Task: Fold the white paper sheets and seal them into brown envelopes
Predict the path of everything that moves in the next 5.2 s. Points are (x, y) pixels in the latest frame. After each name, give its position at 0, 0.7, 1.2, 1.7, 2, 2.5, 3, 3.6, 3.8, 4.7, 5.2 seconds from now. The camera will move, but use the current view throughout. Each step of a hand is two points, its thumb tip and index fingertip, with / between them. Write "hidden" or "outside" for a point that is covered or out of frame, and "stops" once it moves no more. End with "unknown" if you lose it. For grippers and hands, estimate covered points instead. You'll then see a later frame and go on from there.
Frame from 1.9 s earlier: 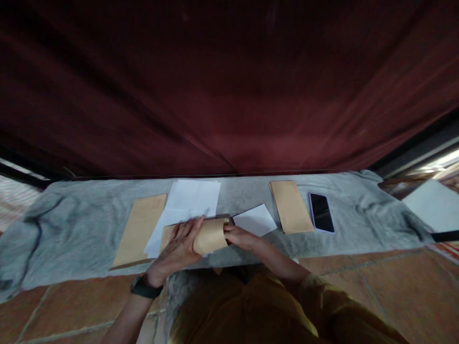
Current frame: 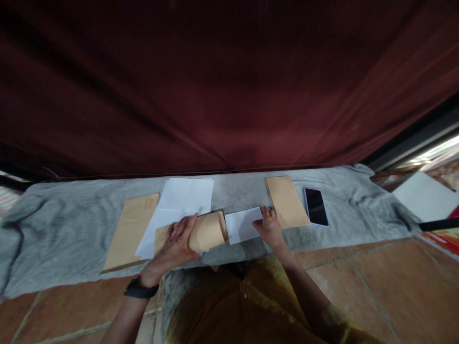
brown envelope: (192, 235) (192, 235) (192, 236) (191, 236) (192, 236) (194, 236) (201, 234) stops
folded white paper: (245, 226) (246, 227) (246, 218) (239, 227) (235, 227) (226, 229) (230, 223) hidden hidden hidden hidden
left hand: (194, 252)/(195, 216) (193, 254)/(195, 217) (193, 255)/(196, 217) (193, 255)/(195, 217) (193, 255)/(196, 217) (194, 255)/(198, 217) (201, 255)/(205, 216) (201, 255)/(207, 217) (201, 255)/(207, 217) (200, 255)/(210, 226) (200, 255)/(211, 232)
right hand: (258, 222)/(263, 207) (258, 225)/(260, 219) (259, 222)/(256, 218) (253, 228)/(248, 229) (248, 228)/(242, 229) (239, 227)/(235, 232) (230, 234)/(226, 238) (228, 232)/(228, 236) (229, 233)/(228, 235) (231, 233)/(231, 236) (233, 217)/(230, 217)

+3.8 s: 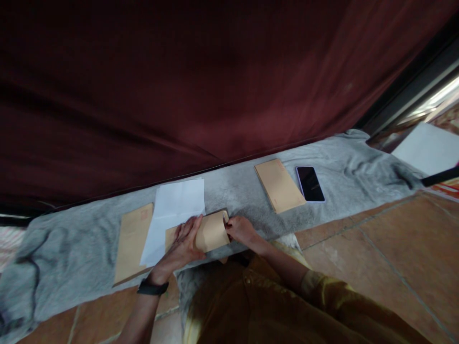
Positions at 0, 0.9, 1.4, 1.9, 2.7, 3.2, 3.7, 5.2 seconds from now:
brown envelope: (199, 234) (198, 235) (199, 237) (198, 238) (233, 200) stops
left hand: (203, 254)/(201, 217) (202, 254)/(206, 225) (202, 253)/(208, 230) (200, 254)/(208, 233) (233, 236)/(236, 223) (234, 232)/(236, 225) (232, 230)/(235, 227) (250, 241)/(247, 225)
right hand: (226, 227)/(226, 230) (228, 227)/(229, 230) (227, 211)/(225, 212) (224, 220)/(221, 221) (248, 218)/(254, 217) (255, 222)/(254, 213) (254, 222)/(254, 222) (254, 218)/(255, 218)

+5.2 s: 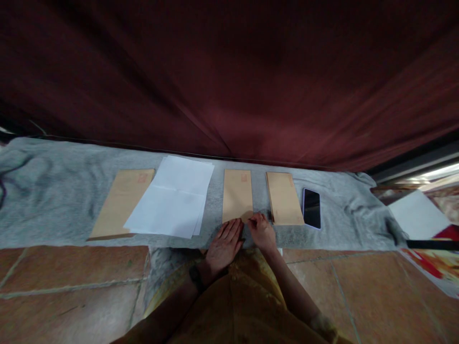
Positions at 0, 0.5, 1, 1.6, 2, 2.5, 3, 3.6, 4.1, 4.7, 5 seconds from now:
left hand: (241, 241)/(244, 225) (240, 240)/(243, 225) (233, 242)/(239, 225) (230, 243)/(235, 223) (228, 241)/(236, 223) (225, 242)/(229, 223) (224, 242)/(232, 224) (222, 238)/(232, 224) (222, 236)/(232, 223) (224, 238)/(231, 224) (231, 245)/(230, 224)
right hand: (251, 221)/(251, 222) (247, 229)/(242, 221) (239, 240)/(239, 223) (241, 239)/(243, 223) (238, 239)/(238, 222) (240, 239)/(246, 222) (240, 238)/(248, 222) (240, 238)/(248, 222) (238, 244)/(247, 223) (232, 242)/(234, 222) (233, 241)/(237, 222)

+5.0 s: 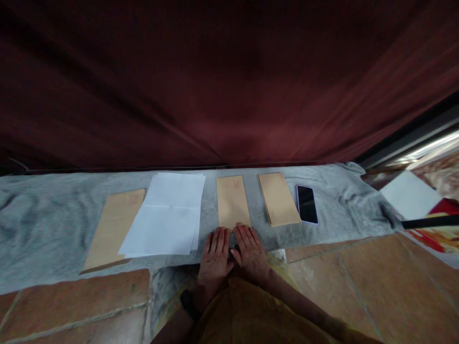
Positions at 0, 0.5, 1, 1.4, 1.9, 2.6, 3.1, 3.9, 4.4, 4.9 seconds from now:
brown envelope: (233, 202) (233, 202) (233, 202) (233, 203) (233, 202) (232, 203) (233, 202) (240, 195) (234, 208) (233, 205)
left hand: (233, 254)/(229, 233) (238, 253)/(241, 231) (240, 253)/(237, 232) (237, 254)/(229, 233) (233, 250)/(232, 231) (224, 235)/(221, 224) (227, 227)/(223, 230) (232, 225)/(231, 229) (234, 233)/(232, 235) (232, 232)/(228, 234)
right hand: (234, 250)/(235, 230) (241, 250)/(243, 231) (241, 248)/(240, 231) (244, 248)/(244, 230) (238, 249)/(235, 231) (239, 248)/(239, 230) (238, 249)/(236, 233) (247, 221)/(244, 229) (241, 235)/(238, 239) (241, 248)/(235, 232)

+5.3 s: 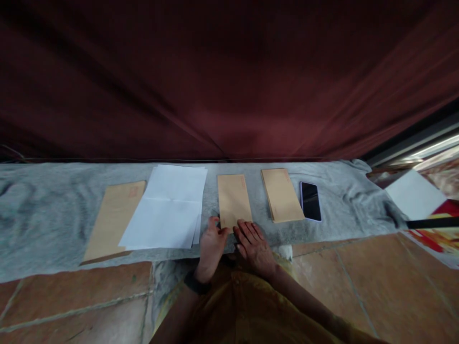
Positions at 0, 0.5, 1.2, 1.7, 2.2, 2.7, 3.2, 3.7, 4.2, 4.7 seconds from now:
left hand: (227, 229)/(222, 221) (231, 244)/(238, 230) (240, 249)/(241, 233) (243, 248)/(243, 231) (243, 247)/(242, 231) (242, 246)/(243, 229) (241, 247)/(241, 230) (234, 252)/(232, 231) (234, 254)/(232, 232) (230, 237)/(232, 227)
right hand: (239, 246)/(234, 228) (240, 245)/(235, 228) (246, 240)/(241, 226) (239, 200)/(237, 190) (236, 208)/(232, 197) (232, 191)/(231, 182) (244, 233)/(237, 221) (248, 247)/(242, 231) (246, 247)/(241, 230) (254, 232)/(252, 222)

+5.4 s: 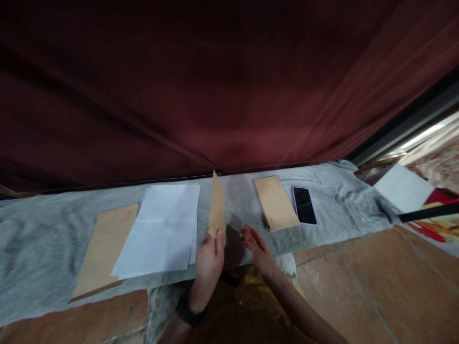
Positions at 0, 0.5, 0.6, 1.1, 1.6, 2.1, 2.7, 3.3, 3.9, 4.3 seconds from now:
brown envelope: (217, 208) (226, 217) (228, 216) (232, 214) stops
left hand: (222, 232)/(223, 230) (236, 234)/(236, 233) (234, 235)/(237, 236) (240, 264)/(241, 244) (239, 266)/(239, 244) (235, 268)/(231, 246) (231, 269)/(230, 245) (228, 267)/(235, 246) (228, 266)/(233, 248) (227, 266)/(230, 248)
right hand: (248, 235)/(243, 229) (244, 238)/(243, 235) (245, 237)/(246, 236) (251, 237)/(251, 233) (243, 263)/(236, 245) (247, 263)/(242, 244) (237, 266)/(235, 246) (246, 265)/(240, 246) (252, 268)/(244, 249) (253, 267)/(247, 248)

